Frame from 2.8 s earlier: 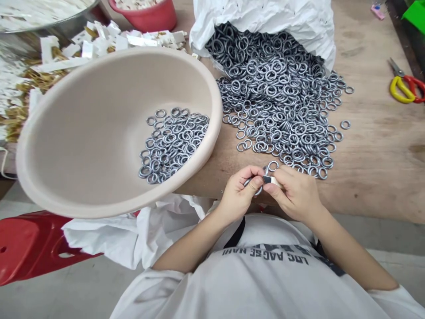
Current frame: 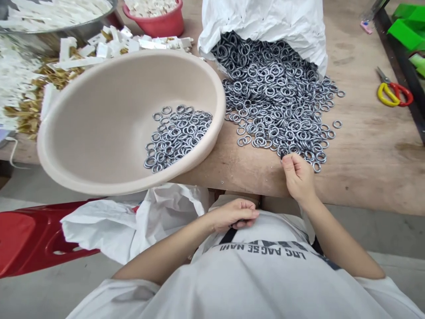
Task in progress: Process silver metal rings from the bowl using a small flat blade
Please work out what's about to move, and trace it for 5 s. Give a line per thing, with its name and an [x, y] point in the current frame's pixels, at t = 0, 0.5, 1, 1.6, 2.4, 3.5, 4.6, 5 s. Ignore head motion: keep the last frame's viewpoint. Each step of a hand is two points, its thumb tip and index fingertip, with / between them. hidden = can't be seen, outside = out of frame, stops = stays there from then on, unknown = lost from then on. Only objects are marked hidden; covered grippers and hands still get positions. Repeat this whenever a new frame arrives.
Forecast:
small flat blade with cream handle: [284, 158] [285, 161] [285, 164] [286, 166] [264, 166] [273, 162] [262, 172] [263, 167]
bunch of silver metal rings: hidden hidden hidden hidden [253, 159] [250, 169] [254, 169] [256, 173]
left hand: [261, 212]/[249, 217] [269, 196]/[267, 196] [166, 163]/[166, 134] [259, 165]/[263, 160] [256, 150]/[253, 163] [251, 161]/[252, 157] [258, 173]/[255, 177] [259, 182]/[257, 188]
right hand: [285, 157]/[283, 169] [293, 155]/[287, 163] [282, 166]/[286, 163] [286, 169]/[290, 167] [259, 169]/[261, 169] [269, 164]/[273, 158] [263, 172]/[265, 180] [265, 166]/[273, 179]

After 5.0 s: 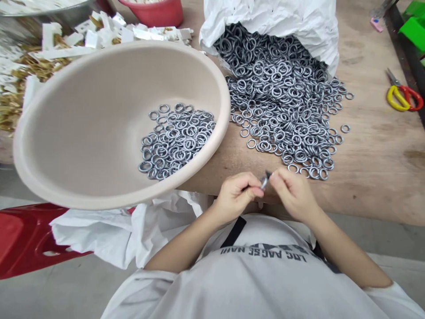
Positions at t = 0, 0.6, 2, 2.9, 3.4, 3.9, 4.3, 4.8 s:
small flat blade with cream handle: [270, 175] [272, 148] [283, 165] [266, 178] [273, 170] [280, 169] [272, 169] [268, 179]
bunch of silver metal rings: [262, 183] [239, 175] [255, 171] [256, 172] [256, 175] [258, 174] [257, 178] [255, 174]
left hand: [266, 194]/[263, 199] [240, 166]/[248, 175] [261, 180]/[257, 177] [261, 181]/[256, 183] [260, 182]/[259, 184] [264, 180]/[262, 180] [268, 188]/[262, 189] [262, 182]/[259, 181]
right hand: [272, 176]/[280, 189] [268, 153]/[269, 149] [266, 165]/[268, 163] [266, 179]/[270, 186] [262, 177]/[264, 175] [266, 171]/[268, 172] [261, 175]/[264, 175] [266, 183]/[270, 191]

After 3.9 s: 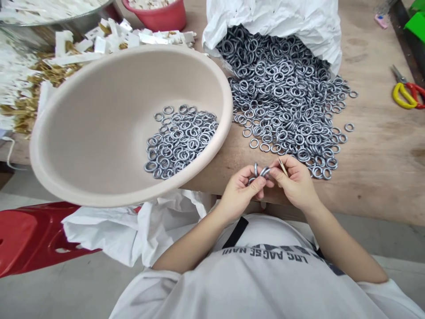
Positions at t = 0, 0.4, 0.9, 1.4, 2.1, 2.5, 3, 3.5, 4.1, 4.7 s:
small flat blade with cream handle: [283, 167] [274, 168] [270, 178] [283, 160] [185, 134] [293, 125] [309, 138] [296, 151] [297, 156] [292, 160]
left hand: [267, 178]/[265, 179] [271, 187]/[265, 188] [264, 181]/[262, 180] [265, 186]/[265, 188] [148, 153]/[138, 122] [264, 127]/[253, 106] [270, 125]/[262, 110] [273, 155]/[274, 153] [280, 167]/[279, 164] [282, 177]/[279, 172]
right hand: [268, 170]/[271, 171] [264, 174]/[266, 174] [268, 182]/[272, 190] [280, 162]/[277, 169] [171, 136]/[162, 114] [286, 123]/[280, 118] [305, 136]/[297, 128] [291, 152]/[287, 144] [284, 158]/[282, 160] [278, 163]/[278, 161]

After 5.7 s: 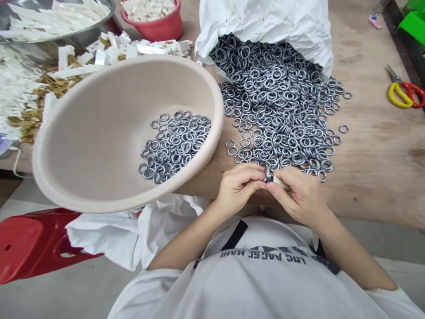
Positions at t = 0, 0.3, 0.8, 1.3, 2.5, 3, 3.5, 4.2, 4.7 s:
small flat blade with cream handle: [276, 181] [272, 182] [285, 170] [277, 176] [274, 173] [276, 170] [279, 172] [272, 180] [271, 167]
bunch of silver metal rings: [268, 175] [267, 175] [267, 176] [266, 175] [245, 178] [249, 171] [261, 176] [261, 174] [241, 169]
left hand: [267, 184]/[267, 181] [268, 187]/[268, 185] [265, 183]/[265, 170] [267, 186]/[265, 185] [252, 183]/[248, 186] [254, 178]/[255, 171] [268, 182]/[265, 185] [267, 184]/[264, 182] [250, 173]/[247, 178]
right hand: [269, 186]/[273, 187] [270, 182]/[276, 190] [271, 171]/[275, 179] [262, 182]/[266, 175] [265, 176]/[270, 172] [260, 172]/[265, 172] [265, 172]/[269, 174] [269, 184]/[276, 193] [266, 170]/[268, 162]

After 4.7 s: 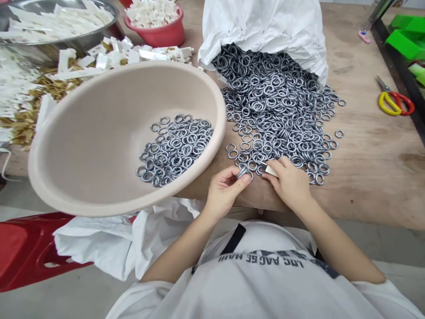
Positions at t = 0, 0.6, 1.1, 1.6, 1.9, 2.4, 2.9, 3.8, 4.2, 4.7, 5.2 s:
small flat blade with cream handle: [270, 170] [280, 178] [273, 180] [274, 175] [269, 176] [275, 174] [277, 177] [272, 175] [279, 178] [279, 176] [277, 184]
bunch of silver metal rings: [242, 172] [262, 175] [262, 174] [261, 180] [231, 166] [255, 176] [259, 185] [239, 172] [255, 176] [258, 174] [256, 180]
left hand: [251, 176]/[247, 181] [267, 182]/[267, 183] [263, 181]/[263, 184] [263, 189]/[263, 193] [236, 172]/[236, 173] [262, 188]/[259, 180] [268, 195]/[261, 195] [247, 183]/[242, 182] [261, 187]/[260, 182] [269, 190]/[265, 181] [267, 198]/[262, 185]
right hand: [265, 174]/[267, 166] [270, 180]/[267, 177] [269, 183]/[270, 187] [270, 181]/[274, 190] [260, 180]/[264, 174] [265, 171]/[264, 179] [267, 177]/[269, 182] [266, 180]/[272, 174] [264, 176]/[265, 178] [264, 176]/[268, 186] [268, 184]/[273, 192]

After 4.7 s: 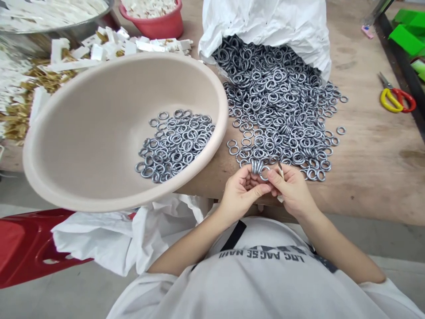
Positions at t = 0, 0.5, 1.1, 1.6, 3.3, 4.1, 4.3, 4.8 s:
small flat blade with cream handle: [281, 172] [279, 180] [270, 188] [270, 189] [236, 115] [315, 96] [322, 95] [324, 124]
bunch of silver metal rings: [260, 169] [258, 175] [260, 176] [262, 179] hidden hidden hidden hidden
left hand: [271, 186]/[267, 177] [269, 194]/[264, 181] [272, 197]/[266, 188] [270, 197]/[267, 189] [225, 195]/[235, 174] [241, 77]/[231, 90] [257, 84]/[245, 97] [275, 149]/[265, 128]
right hand: [266, 172]/[270, 182] [270, 180]/[275, 188] [267, 190]/[283, 202] [267, 192]/[282, 203] [215, 113]/[208, 110] unknown

